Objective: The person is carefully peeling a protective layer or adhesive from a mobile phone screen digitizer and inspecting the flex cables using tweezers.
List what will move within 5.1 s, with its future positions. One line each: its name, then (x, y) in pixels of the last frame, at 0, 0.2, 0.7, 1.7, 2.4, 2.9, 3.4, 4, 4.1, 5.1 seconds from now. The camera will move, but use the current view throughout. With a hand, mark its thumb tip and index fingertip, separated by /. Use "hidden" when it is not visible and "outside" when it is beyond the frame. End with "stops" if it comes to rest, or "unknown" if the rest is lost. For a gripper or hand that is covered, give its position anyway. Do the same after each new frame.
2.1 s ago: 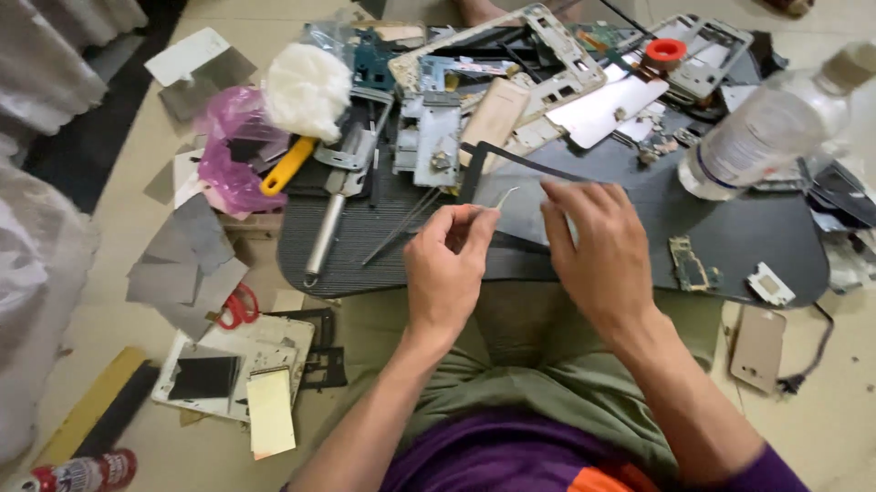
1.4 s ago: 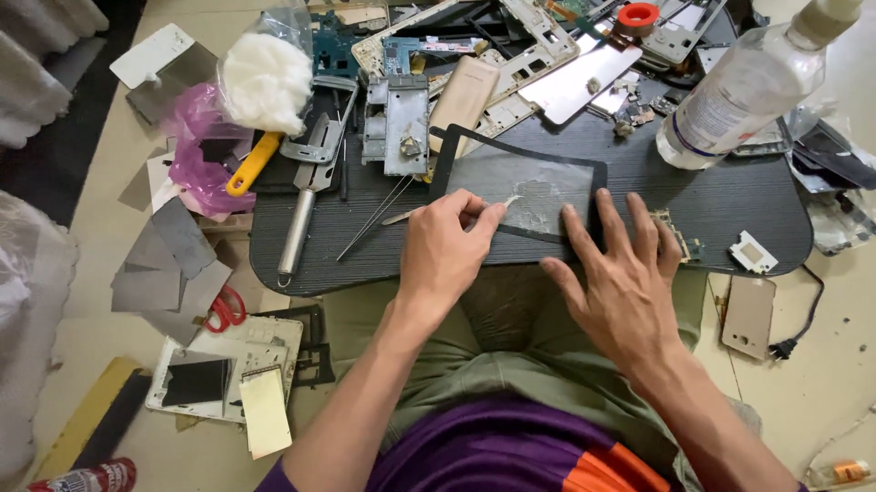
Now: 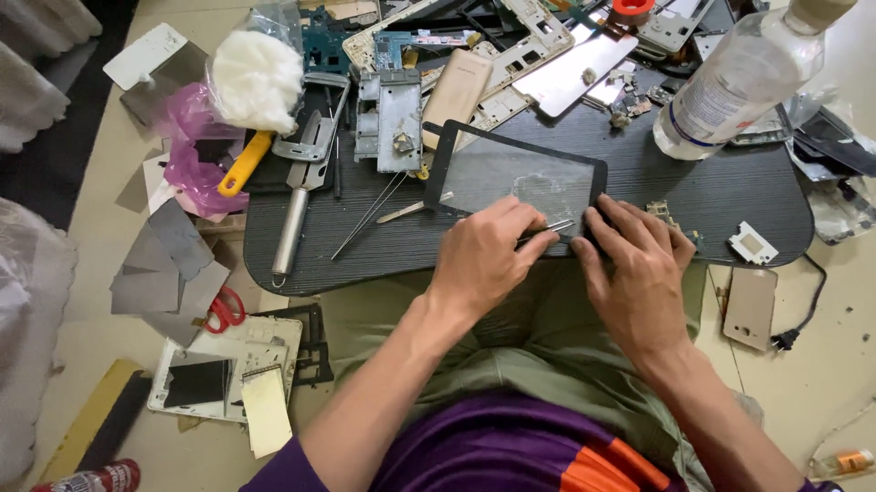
black-framed clear phone digitizer: (517, 182) (515, 182) (516, 178) (516, 173) (515, 173) (514, 175) (515, 177) (514, 169) (516, 169) (547, 172)
curved-tip metal tweezers: (552, 228) (551, 232) (541, 219) (526, 224) (526, 227) (501, 235) (483, 218) (408, 206) (407, 207) (397, 224)
straight metal tweezers: (368, 216) (368, 216) (368, 216) (368, 216) (368, 216) (368, 216) (368, 216) hidden hidden (378, 186)
left hand: (548, 237)/(539, 235) (551, 240)/(537, 239) (539, 227)/(530, 232) (528, 232)/(519, 237) (531, 235)/(521, 236) (527, 241)/(508, 232) (512, 219)/(495, 216) (415, 222)/(409, 204) (414, 221)/(405, 203) (368, 206)/(367, 190)
right hand: (573, 240)/(586, 209) (573, 241)/(584, 209) (571, 237)/(582, 204) (576, 211)/(572, 205) (576, 212)/(573, 204) (569, 212)/(572, 211) (568, 170)/(588, 202) (526, 224)/(572, 142) (524, 223)/(578, 139) (589, 180)/(600, 166)

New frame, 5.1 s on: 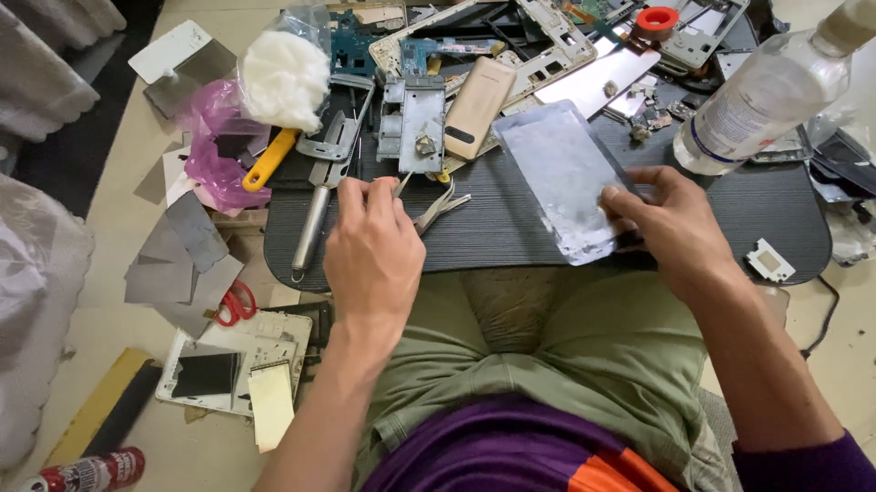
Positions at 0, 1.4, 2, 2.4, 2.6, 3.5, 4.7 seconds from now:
black-framed clear phone digitizer: (568, 180) (564, 167) (558, 166) stops
straight metal tweezers: (401, 186) (502, 203) (530, 218) (547, 228) (556, 223) (554, 214) hidden
left hand: (392, 206)/(392, 190) (560, 213)/(539, 202) (538, 200)/(526, 209) (558, 235)/(551, 228) (554, 233)/(539, 241) (552, 226)/(531, 233) (560, 223)/(547, 236)
right hand: (610, 190)/(621, 177) (549, 231)/(595, 167) (552, 230)/(582, 178) (559, 231)/(583, 179) (557, 231)/(582, 177) (552, 230)/(579, 180) (556, 222)/(581, 181)

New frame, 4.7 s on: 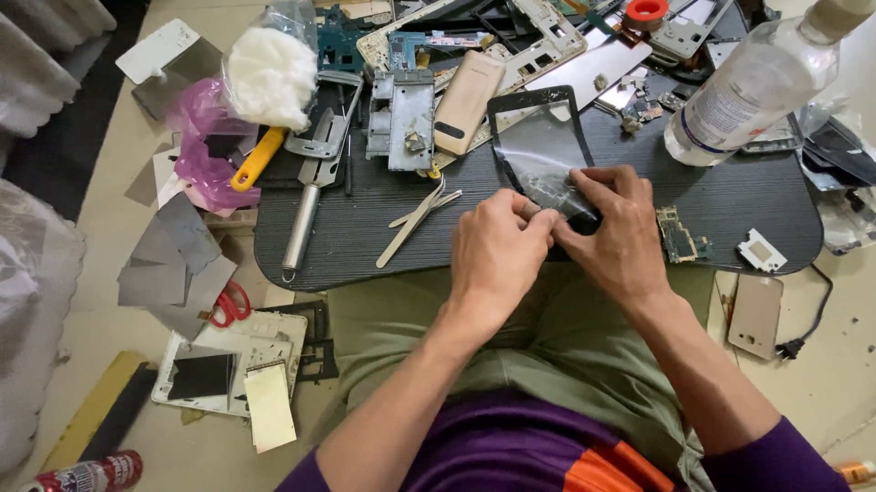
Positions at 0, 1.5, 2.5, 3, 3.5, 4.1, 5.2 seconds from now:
black-framed clear phone digitizer: (545, 157) (571, 159) (569, 155) (547, 143) (530, 163) stops
straight metal tweezers: hidden (528, 196) (488, 190) hidden hidden hidden (544, 218)
left hand: (550, 218)/(538, 231) (535, 204)/(522, 211) (528, 199)/(519, 198) (536, 209)/(528, 210) (544, 217)/(528, 213) (532, 204)/(529, 221) (545, 230)/(527, 245)
right hand: (547, 217)/(571, 175) (544, 217)/(596, 171) (577, 207)/(613, 145) (548, 212)/(603, 152) (546, 228)/(591, 154) (538, 222)/(583, 155) (542, 221)/(566, 168)

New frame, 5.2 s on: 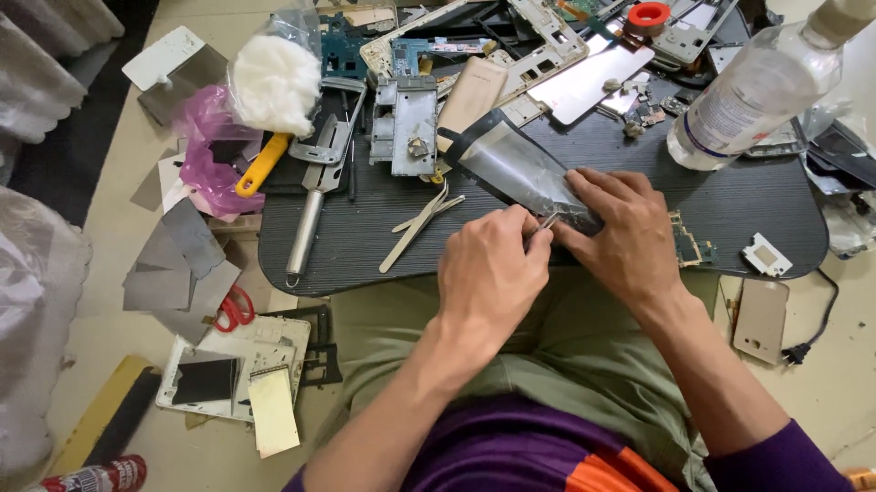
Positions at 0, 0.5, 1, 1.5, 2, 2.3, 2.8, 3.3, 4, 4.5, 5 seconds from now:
black-framed clear phone digitizer: (527, 171) (527, 169) (526, 169) (524, 177) (526, 185) (525, 183) (525, 183) (522, 183) (519, 179) (518, 179) (514, 183)
straight metal tweezers: (546, 223) (544, 219) (543, 218) (527, 240) (521, 235) (522, 232) (529, 228) (533, 234) (528, 227) stops
left hand: (547, 235)/(530, 249) (545, 230)/(529, 246) (543, 232)/(529, 238) (533, 247)/(524, 239) (516, 249)/(511, 239) (516, 241)/(507, 234) (521, 239)/(514, 231) (533, 242)/(519, 242) (522, 241)/(514, 234) (521, 240)/(510, 234) (513, 239)/(506, 238)
right hand: (545, 226)/(568, 173) (545, 223)/(568, 172) (545, 221)/(567, 173) (537, 250)/(570, 182) (554, 203)/(558, 172) (554, 205)/(561, 165) (552, 205)/(556, 167) (553, 204)/(555, 164) (549, 199)/(554, 163) stops

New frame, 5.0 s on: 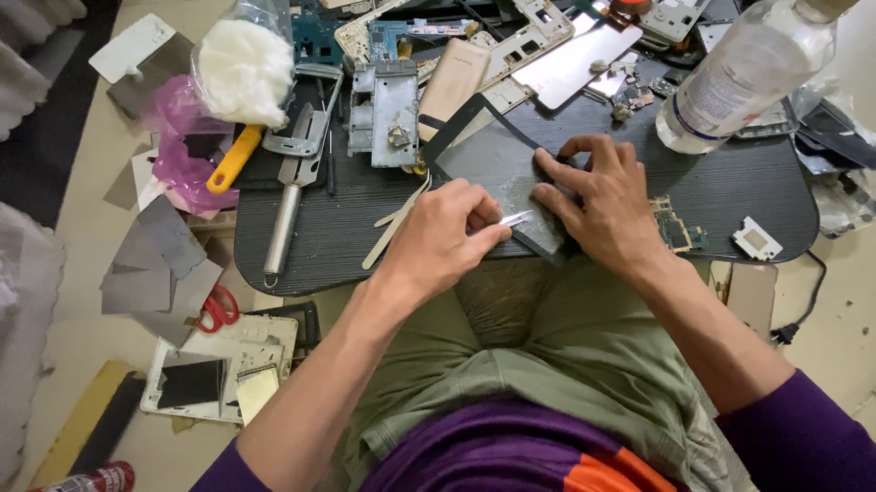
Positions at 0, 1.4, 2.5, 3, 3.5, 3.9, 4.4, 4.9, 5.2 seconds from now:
straight metal tweezers: (511, 221) (501, 231) (495, 226) (489, 219) (488, 220) (493, 222) (499, 225) (496, 237) (490, 230)
left hand: (500, 232)/(493, 231) (506, 239)/(493, 243) (496, 238)/(491, 236) (483, 234)/(473, 228) (478, 231)/(476, 227) (482, 232)/(480, 226) (495, 232)/(486, 229) (491, 246)/(484, 237) (485, 240)/(478, 236)
right hand: (537, 189)/(536, 149) (534, 194)/(545, 157) (522, 180)/(515, 146) (519, 181)/(516, 144) (518, 181)/(512, 144) stops

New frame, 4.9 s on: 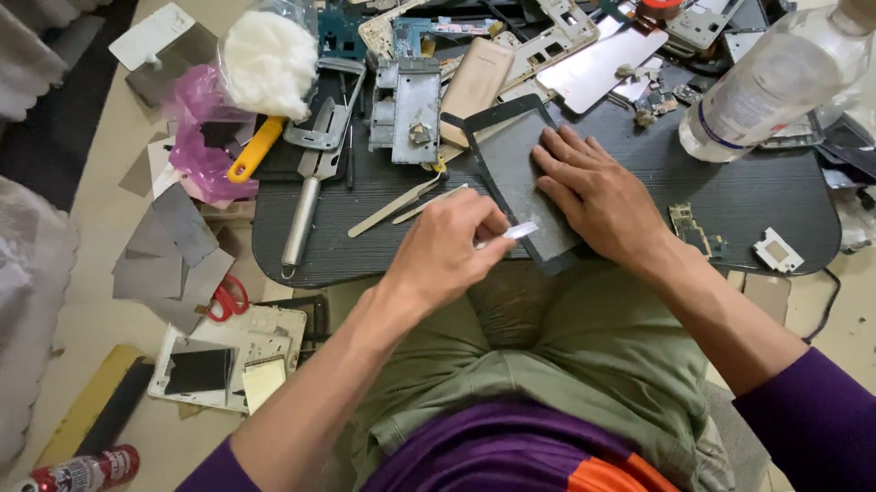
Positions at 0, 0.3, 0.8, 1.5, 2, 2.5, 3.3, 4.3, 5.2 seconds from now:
left hand: (508, 243)/(501, 234) (502, 237)/(495, 233) (504, 231)/(499, 227) (509, 229)/(500, 226) (508, 233)/(505, 226) (502, 233)/(498, 229) (509, 230)/(500, 229) (511, 225)/(487, 225) (524, 241)/(505, 241)

